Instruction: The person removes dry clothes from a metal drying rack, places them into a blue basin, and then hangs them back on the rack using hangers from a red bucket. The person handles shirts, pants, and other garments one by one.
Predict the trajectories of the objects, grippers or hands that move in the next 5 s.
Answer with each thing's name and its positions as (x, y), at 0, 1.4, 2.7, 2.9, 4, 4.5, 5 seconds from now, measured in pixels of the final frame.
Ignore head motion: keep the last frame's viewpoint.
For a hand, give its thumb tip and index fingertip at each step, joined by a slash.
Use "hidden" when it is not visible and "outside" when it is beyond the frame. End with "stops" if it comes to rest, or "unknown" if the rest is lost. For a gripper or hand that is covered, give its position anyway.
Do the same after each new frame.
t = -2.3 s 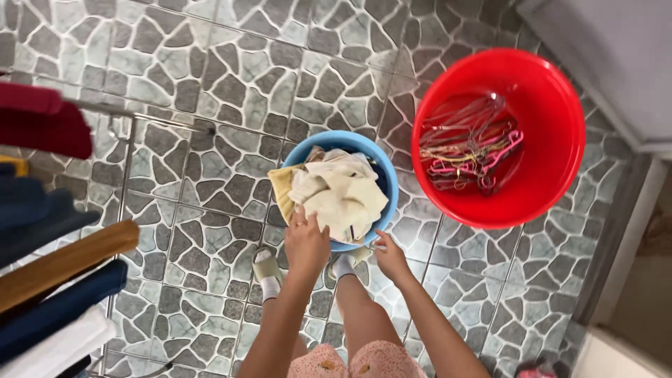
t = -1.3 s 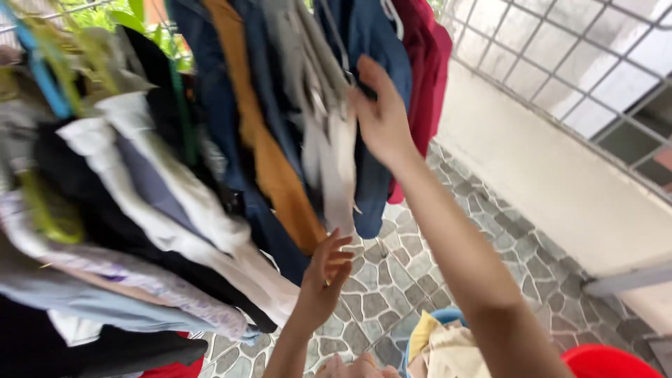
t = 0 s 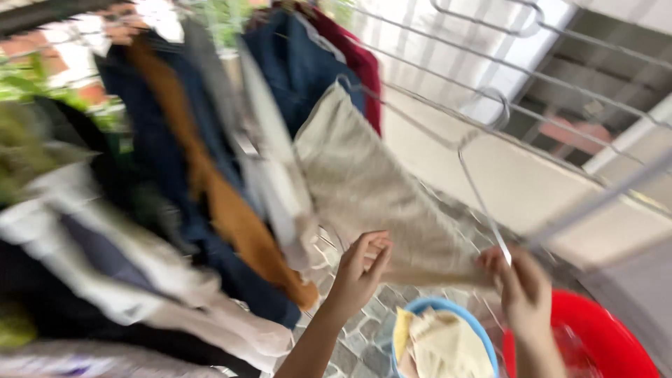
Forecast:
cream towel with striped ends: (373, 205) (448, 335) (436, 327) stops
silver wire hanger: (446, 168) outside outside (504, 363) (502, 358) (486, 349) (583, 367)
left hand: (391, 253)/(387, 236) (470, 337)/(458, 342) (459, 376)/(451, 376) (459, 374)/(452, 375) (450, 365)/(444, 367) (448, 363)/(442, 366) (465, 373)/(459, 374)
right hand: (499, 262)/(489, 259) outside outside outside outside (494, 371)/(491, 366) outside

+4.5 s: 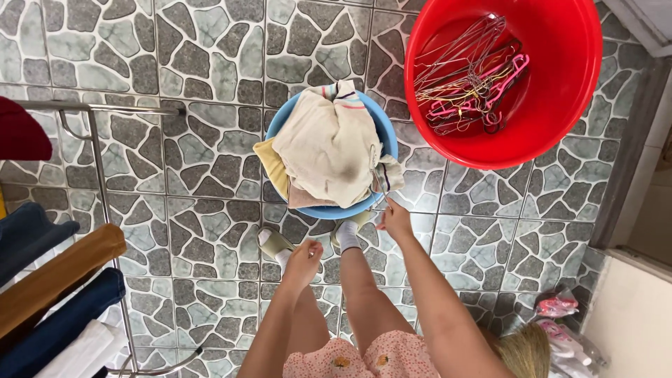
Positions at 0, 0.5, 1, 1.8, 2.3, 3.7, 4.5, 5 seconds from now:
silver wire hanger: (373, 184) (481, 174) (478, 65) hidden hidden hidden hidden hidden
off-white towel: hidden (143, 139) (143, 139) (143, 139) (143, 139) (327, 254) (345, 237) (346, 183)
silver wire hanger: hidden hidden hidden hidden hidden (273, 209) (452, 196) (480, 126)
left hand: (322, 249)/(320, 247) (348, 239)/(345, 236) (367, 233)/(365, 228) (218, 313)/(198, 274) unknown
right hand: (384, 210)/(382, 200) (494, 232)/(490, 223) (454, 145)/(446, 143) (293, 296)/(272, 267) unknown

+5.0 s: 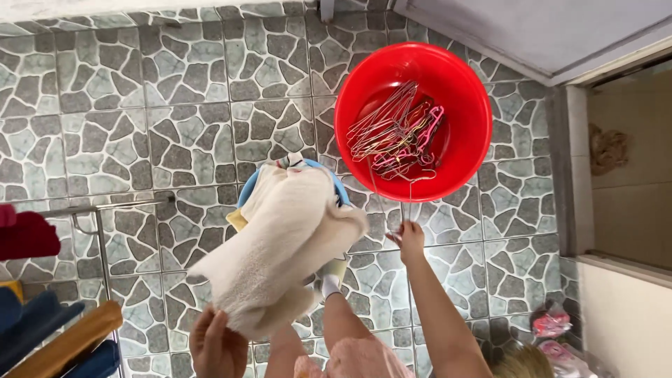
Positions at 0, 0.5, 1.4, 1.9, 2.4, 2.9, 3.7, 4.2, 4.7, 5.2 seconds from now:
off-white towel: (278, 250) (268, 213) (269, 222) (271, 206) (277, 221) stops
silver wire hanger: (394, 184) (373, 117) hidden hidden hidden hidden hidden hidden hidden hidden
pale pink towel: hidden hidden hidden hidden hidden hidden hidden outside outside (291, 310)
silver wire hanger: hidden hidden hidden hidden hidden hidden hidden hidden outside (318, 318)
left hand: (222, 318)/(227, 303) (265, 249)/(274, 256) (263, 256)/(255, 249) (254, 278)/(249, 270) (247, 273)/(246, 267) (169, 310)/(152, 296) outside outside outside (221, 356)/(230, 355)
right hand: (406, 220)/(403, 222) (385, 166)/(381, 166) (328, 251)/(331, 237) (264, 228)/(268, 197) (277, 232)/(275, 215) (243, 271)/(236, 259) unknown

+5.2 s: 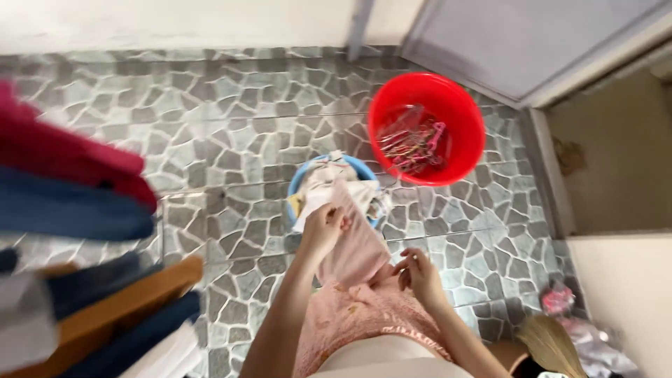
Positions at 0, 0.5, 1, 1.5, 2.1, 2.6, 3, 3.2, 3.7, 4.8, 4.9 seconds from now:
pale pink towel: (354, 242) (382, 178) (365, 154) (345, 182) (337, 184) stops
silver wire hanger: (383, 226) (416, 167) (421, 137) (393, 127) hidden hidden hidden hidden hidden hidden hidden
gray trousers: (23, 320) (23, 320) (23, 320) (23, 320) (23, 320) (23, 320) (23, 320) (23, 320) outside outside outside
left hand: (343, 211)/(344, 218) (389, 172)/(388, 187) (375, 163)/(378, 172) (356, 184)/(356, 195) (333, 226)/(331, 232) (343, 242)/(329, 240) (298, 290)/(274, 292) (295, 312)/(269, 316) (1, 213)/outside outside outside
right hand: (409, 258)/(401, 257) (445, 212)/(438, 208) (432, 158)/(427, 159) (396, 180)/(393, 183) (356, 189)/(347, 188) (356, 209)/(345, 203) (297, 236)/(275, 227) (232, 247)/(201, 237) outside outside outside

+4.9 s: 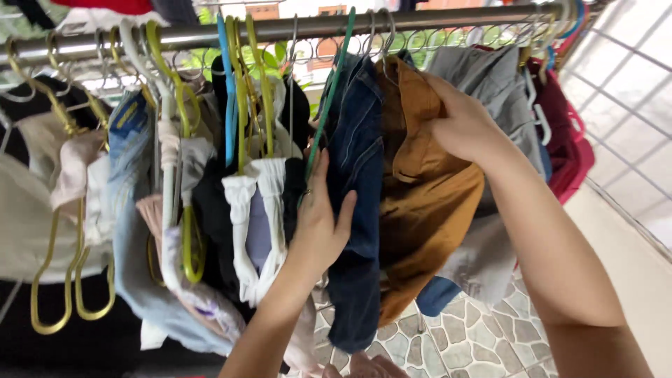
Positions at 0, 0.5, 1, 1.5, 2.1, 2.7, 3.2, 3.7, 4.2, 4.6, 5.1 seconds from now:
green plastic hanger: (330, 100) (330, 100) (330, 100) (330, 100) (467, 165) outside outside outside outside outside outside
gray and beige bras: hidden hidden hidden (364, 177) (426, 226) outside outside outside outside outside outside
mustard brown trousers: (420, 189) (463, 191) (385, 281) stops
dark blue jeans: (355, 200) (355, 200) (370, 195) (424, 214) (411, 199) stops
left hand: (354, 196)/(323, 155) (374, 227)/(351, 174) (363, 202)/(336, 164) (373, 199)/(363, 187) (442, 296)/(426, 245) outside outside outside outside outside outside
right hand: (434, 125)/(426, 75) (528, 100)/(523, 56) (376, 186)/(385, 133) (462, 145)/(468, 111) (512, 230)/(493, 222) outside outside outside outside outside outside

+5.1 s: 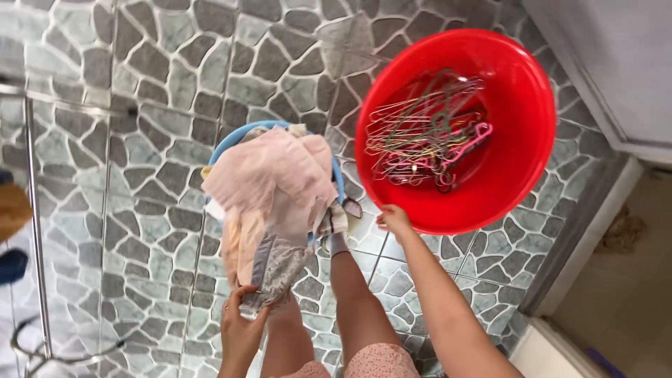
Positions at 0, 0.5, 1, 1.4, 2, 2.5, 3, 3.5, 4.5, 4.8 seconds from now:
pale pink towel: (273, 173) (277, 171) (286, 161) (289, 161) (287, 164) (262, 221) (262, 221) hidden hidden hidden
gray and beige bras: (265, 257) (231, 274) (229, 242) (270, 197) (266, 203) (266, 203) (266, 203) hidden hidden hidden
left hand: (268, 310)/(256, 290) (239, 308)/(223, 299) (240, 272)/(229, 266) (271, 208)/(262, 210) (261, 236)/(261, 232) (206, 314)/(201, 302) outside outside unknown
right hand: (382, 216)/(380, 207) (300, 218)/(297, 190) (276, 192)/(282, 179) (312, 198)/(302, 174) (284, 206)/(280, 185) (255, 291)/(248, 279) outside unknown

